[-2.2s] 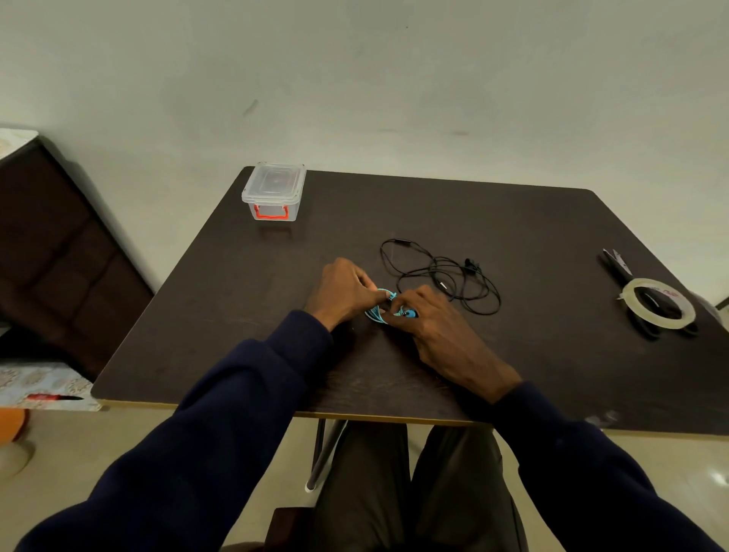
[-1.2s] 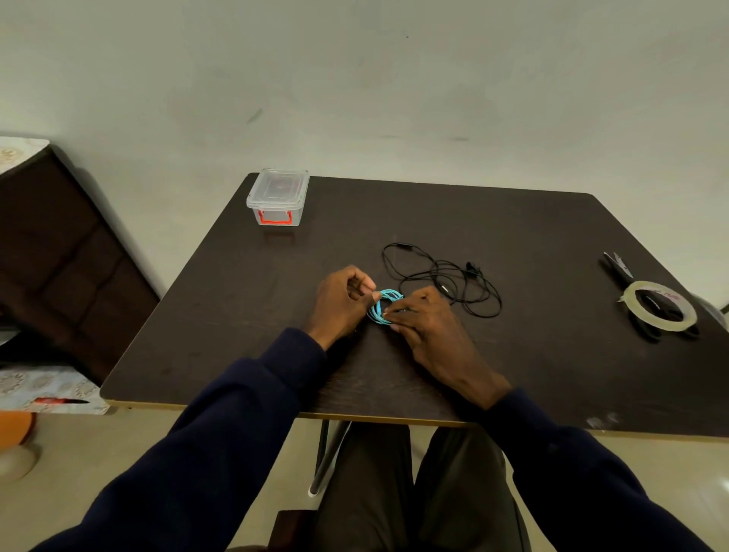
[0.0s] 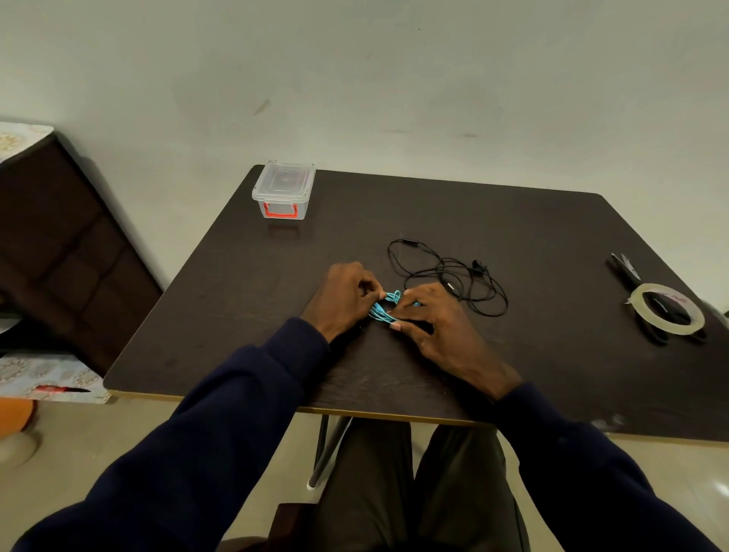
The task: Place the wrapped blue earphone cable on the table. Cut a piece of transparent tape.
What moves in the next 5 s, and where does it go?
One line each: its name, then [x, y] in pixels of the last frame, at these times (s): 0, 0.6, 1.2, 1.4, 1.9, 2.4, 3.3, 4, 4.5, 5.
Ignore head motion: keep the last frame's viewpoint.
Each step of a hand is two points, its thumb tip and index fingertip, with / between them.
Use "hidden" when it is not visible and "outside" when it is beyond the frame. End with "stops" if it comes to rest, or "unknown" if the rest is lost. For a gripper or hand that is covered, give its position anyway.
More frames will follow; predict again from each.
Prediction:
roll of transparent tape: [666, 308] [666, 308] [666, 308] [666, 308] [666, 308] [666, 308] [666, 308] [666, 308] [670, 305] [546, 326]
left hand: [379, 294]/[379, 290] [384, 291]/[377, 289] [371, 305]/[372, 296] [371, 301]/[373, 296] [369, 293]/[373, 286] [371, 293]/[372, 287] [373, 327]/[364, 283] [472, 331]/[475, 327] [514, 307]/[523, 303] [516, 334]/[518, 298]
right hand: [395, 324]/[390, 308] [392, 325]/[389, 310] [392, 327]/[385, 313] [391, 330]/[384, 308] [389, 333]/[385, 298] [391, 333]/[397, 284] [449, 334]/[449, 300] [543, 337]/[538, 322] [643, 315]/[643, 308] [525, 342]/[529, 325]

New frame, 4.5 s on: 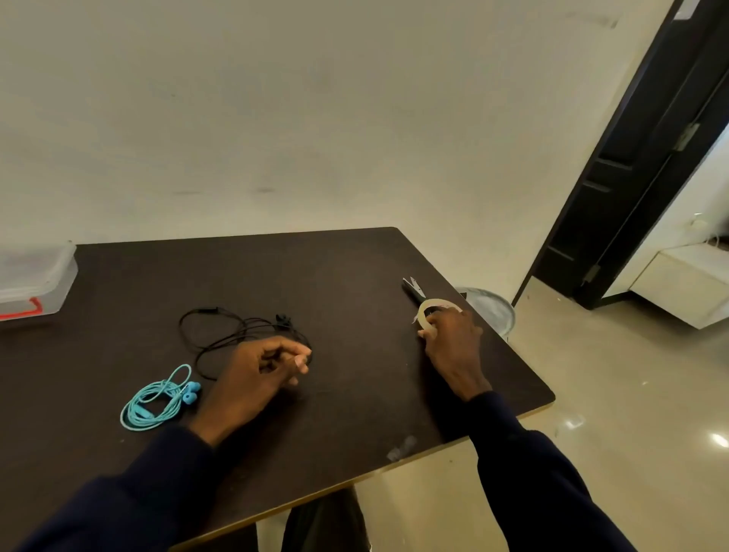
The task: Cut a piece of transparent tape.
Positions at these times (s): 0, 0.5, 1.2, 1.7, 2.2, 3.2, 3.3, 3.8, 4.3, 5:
roll of transparent tape: [440, 315] [325, 374] [235, 422] [245, 427] [262, 428] [256, 385] [263, 381] [261, 385] [266, 378] [263, 379]
black-handled scissors: [420, 297] [420, 297] [420, 297] [420, 297] [420, 297] [420, 297] [420, 297] [420, 297] [420, 297] [432, 313]
left hand: [300, 360]/[308, 354] [293, 393]/[290, 355] [187, 434]/[193, 409] [194, 431]/[210, 423] [221, 422]/[224, 418] [236, 305]/[236, 302] [237, 303]/[237, 302] [255, 325]/[244, 313] [264, 322]/[260, 315] [264, 319]/[257, 313]
right hand: [424, 329]/[425, 323] [310, 396]/[311, 376] [215, 461]/[218, 428] [197, 463]/[228, 423] [240, 458]/[237, 427] [244, 393]/[243, 392] [251, 384]/[250, 384] [253, 388]/[252, 387] [267, 394]/[271, 372] [432, 333]/[452, 323]

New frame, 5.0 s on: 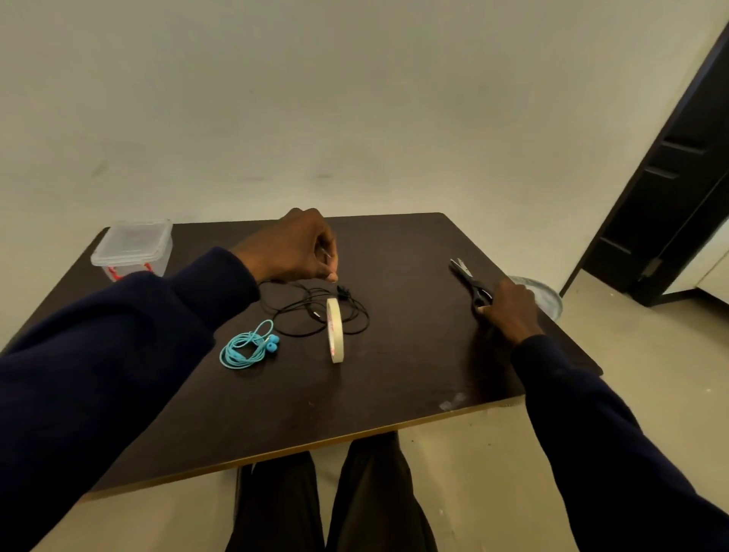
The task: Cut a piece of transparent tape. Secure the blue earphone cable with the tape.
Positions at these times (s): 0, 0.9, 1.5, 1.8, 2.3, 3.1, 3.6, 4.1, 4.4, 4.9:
roll of transparent tape: [335, 330] [325, 328] [312, 325] [310, 326] [308, 324] [362, 335] [362, 335] [362, 335] [365, 343] [439, 305]
black-handled scissors: [478, 290] [419, 292] [392, 300] [365, 298] [363, 296] [382, 303] [454, 293] [458, 305] stops
strip of transparent tape: hidden hidden hidden hidden hidden [321, 254] [304, 271] [299, 281] [294, 287] [288, 310]
left hand: [337, 280]/[333, 274] [329, 279]/[324, 270] [321, 275]/[317, 268] [322, 275]/[318, 266] [322, 273]/[318, 264] [319, 244]/[312, 239] [305, 261]/[298, 254] [298, 272]/[292, 262] [297, 278]/[289, 268] [288, 301]/[283, 290]
right hand: [479, 307]/[498, 299] [424, 335]/[426, 295] [420, 335]/[402, 289] [393, 330]/[376, 284] [391, 316]/[378, 285] [398, 335]/[390, 301] [462, 310]/[472, 304] [393, 322]/[407, 296] [348, 369]/[371, 306] [422, 323]/[444, 284]

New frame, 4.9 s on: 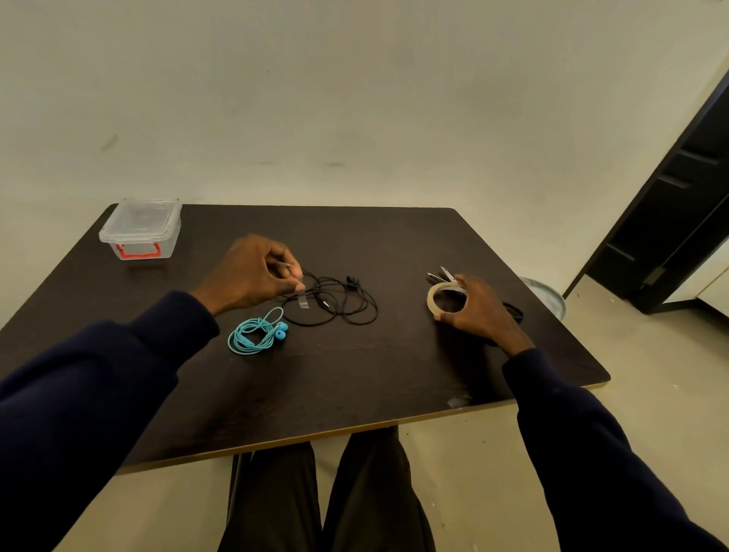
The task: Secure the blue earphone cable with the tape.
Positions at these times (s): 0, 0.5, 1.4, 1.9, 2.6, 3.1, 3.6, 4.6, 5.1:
strip of transparent tape: [302, 298] [320, 294] [242, 309] [249, 311] [242, 315] [242, 314] [246, 312] [271, 310] [270, 311]
left hand: [302, 290]/[297, 278] [321, 283]/[314, 274] [237, 297]/[237, 294] [235, 303]/[232, 301] [226, 339]/[227, 332] [239, 342]/[242, 340] [235, 317]/[230, 318] [257, 323]/[241, 304] [245, 327]/[247, 330]
right hand: [433, 319]/[457, 281] [398, 287]/[401, 271] [246, 316]/[245, 308] [257, 311]/[258, 312] [252, 303]/[251, 297] [246, 294]/[244, 290] [253, 299]/[248, 294] [277, 292]/[273, 286] [278, 292]/[275, 285]

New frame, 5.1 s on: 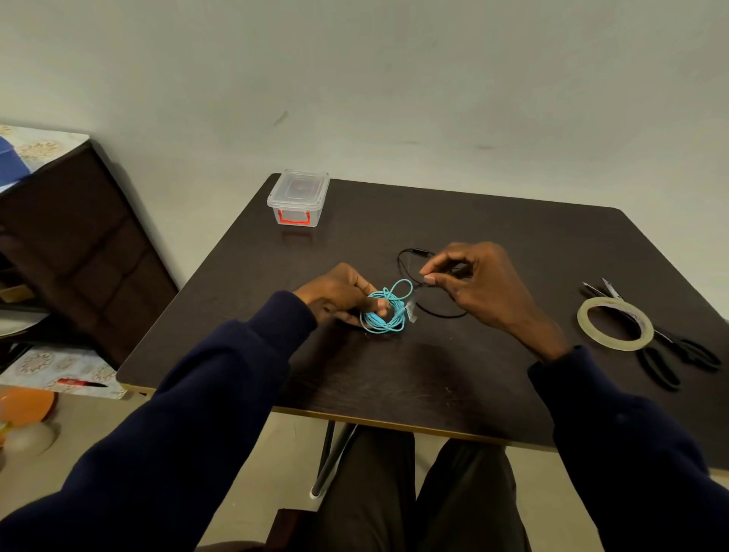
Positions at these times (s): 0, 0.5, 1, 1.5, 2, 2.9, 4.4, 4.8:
blue earphones: [385, 311] [383, 305] [383, 301] [379, 296] [377, 288] [407, 291] [425, 291] [428, 290]
strip of transparent tape: [416, 296] [413, 296] [409, 288] [390, 339] [398, 346] [422, 290] [431, 270] [430, 265]
left hand: [383, 306]/[385, 309] [378, 291]/[386, 294] [380, 283]/[388, 289] [379, 272]/[386, 277] [381, 264]/[383, 269] [405, 282]/[420, 268] [426, 282]/[414, 236] [431, 273]/[422, 265]
right hand: [426, 278]/[424, 270] [423, 279]/[421, 270] [420, 270]/[418, 262] [401, 313]/[395, 304] [404, 334]/[395, 328] [420, 274]/[417, 262] [428, 266]/[428, 253] [431, 263]/[435, 251]

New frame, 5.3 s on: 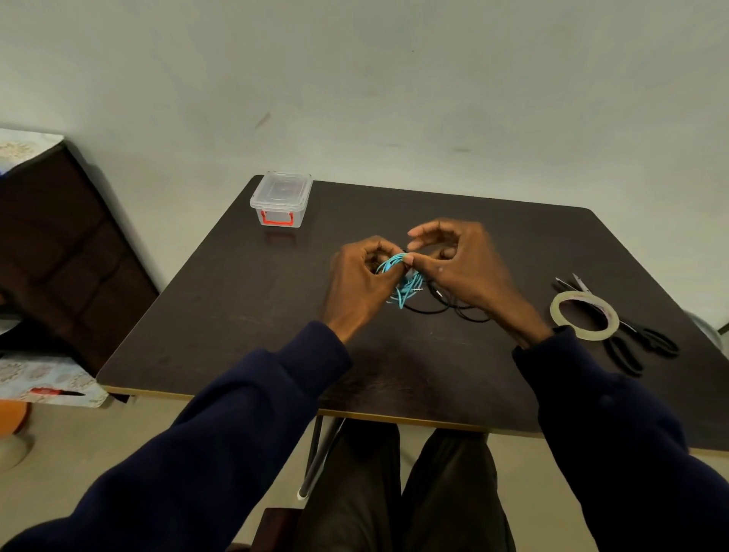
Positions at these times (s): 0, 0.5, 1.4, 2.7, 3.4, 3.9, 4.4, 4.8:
blue earphones: [402, 280] [395, 282] [397, 298] [389, 292] [402, 288] [395, 278] stops
strip of transparent tape: [404, 258] [399, 263] [402, 277] [397, 274] [412, 270] stops
left hand: [409, 259]/[400, 258] [403, 263]/[389, 256] [400, 282]/[399, 277] [397, 275]/[396, 269] [396, 296]/[395, 272] [374, 273]/[389, 268] [381, 278]/[386, 266] [382, 284]/[381, 266]
right hand: [406, 258]/[411, 237] [404, 261]/[400, 268] [406, 273]/[406, 270] [395, 281]/[399, 270] [418, 273]/[408, 269] [414, 271]/[403, 260] [413, 275]/[406, 264] [407, 275]/[403, 257]

